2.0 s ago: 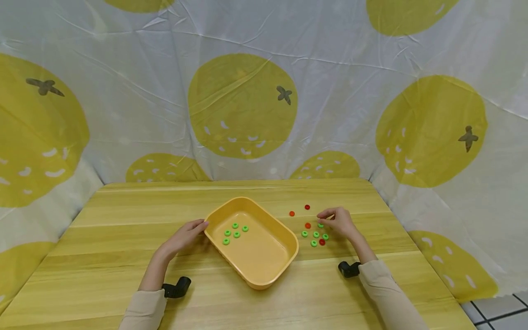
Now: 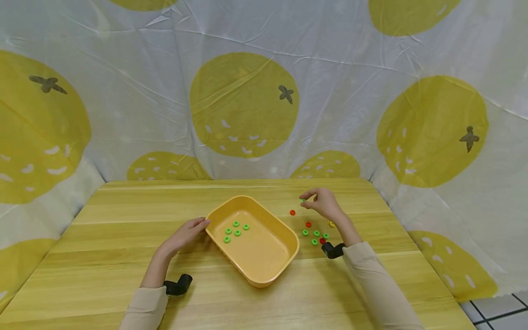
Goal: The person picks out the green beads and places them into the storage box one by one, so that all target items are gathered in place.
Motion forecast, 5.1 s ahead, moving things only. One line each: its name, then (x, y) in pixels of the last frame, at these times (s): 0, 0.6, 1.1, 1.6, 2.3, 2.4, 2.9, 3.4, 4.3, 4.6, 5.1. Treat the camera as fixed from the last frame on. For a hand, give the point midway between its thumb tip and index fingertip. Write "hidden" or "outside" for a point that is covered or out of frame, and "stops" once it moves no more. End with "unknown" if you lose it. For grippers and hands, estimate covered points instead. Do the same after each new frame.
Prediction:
green ring bead: (303, 202) (278, 195) (254, 201) (242, 210) (242, 216) (241, 217) (241, 219) stops
right hand: (295, 203) (268, 198) (247, 203) (233, 213) (233, 218) (232, 219) (233, 221) (234, 221) (242, 203) (252, 199) (274, 195)

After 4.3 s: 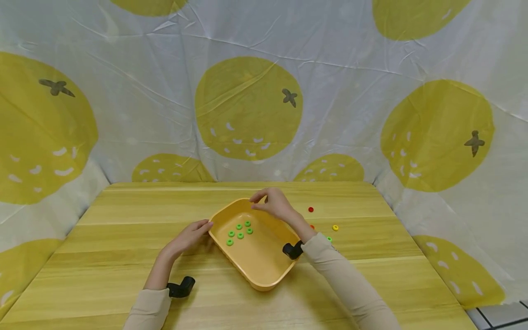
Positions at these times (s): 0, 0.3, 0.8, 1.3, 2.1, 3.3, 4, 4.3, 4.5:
green ring bead: (308, 236) (308, 236) (308, 236) (308, 236) (308, 236) (310, 227) (302, 209) (290, 199) (281, 198)
right hand: (245, 205) (256, 202) (277, 198) (297, 210) (301, 233) (303, 229) (296, 211) (283, 201) (275, 199)

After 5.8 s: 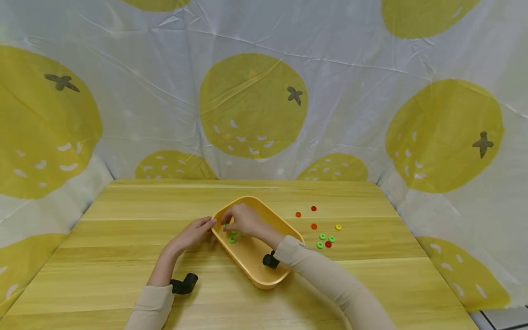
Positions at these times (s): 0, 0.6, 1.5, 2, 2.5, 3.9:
right hand: (216, 229) (216, 237) (219, 222) (232, 212) (254, 204) (313, 220)

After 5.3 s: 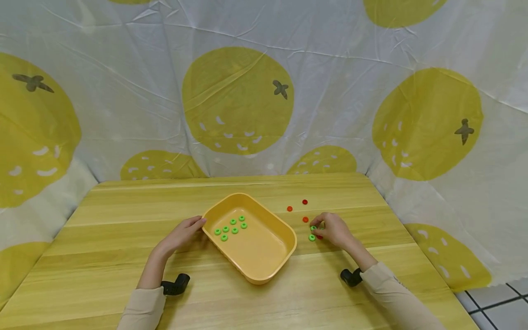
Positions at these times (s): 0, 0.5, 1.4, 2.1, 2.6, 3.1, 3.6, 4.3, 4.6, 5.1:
green ring bead: (314, 228) (312, 221) (300, 204) (275, 191) (249, 190) (229, 205) (223, 217) (224, 220) stops
right hand: (306, 231) (305, 223) (294, 206) (268, 192) (242, 192) (221, 207) (215, 219) (216, 223) (216, 222) (220, 215)

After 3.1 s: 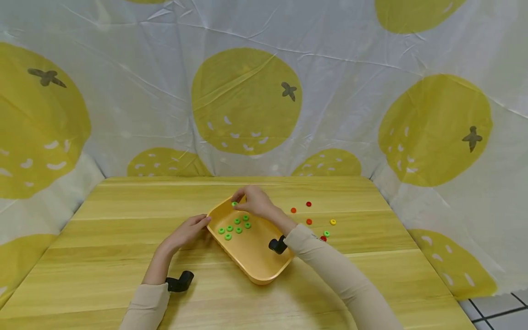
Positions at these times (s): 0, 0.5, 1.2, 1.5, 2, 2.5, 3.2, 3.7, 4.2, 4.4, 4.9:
green ring bead: (234, 204) (228, 216) (228, 220) stops
right hand: (226, 206) (220, 218) (221, 222) (220, 221) (225, 214) (238, 202) (269, 195) (296, 196) (317, 212) (321, 221) (321, 232)

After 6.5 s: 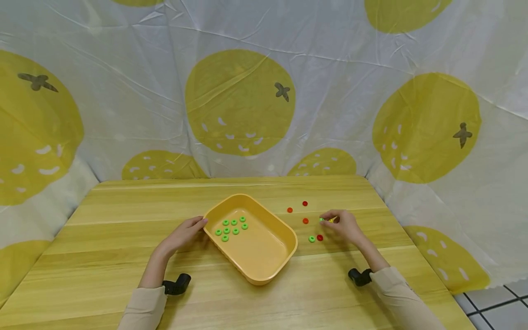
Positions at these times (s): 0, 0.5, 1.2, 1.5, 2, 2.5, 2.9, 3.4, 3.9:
green ring bead: (322, 220) (314, 205) (285, 191) (269, 187) (245, 189) (232, 202) (232, 208) (234, 215) (233, 217)
right hand: (316, 222) (307, 207) (279, 191) (263, 188) (239, 190) (224, 204) (223, 211) (227, 217) (227, 218)

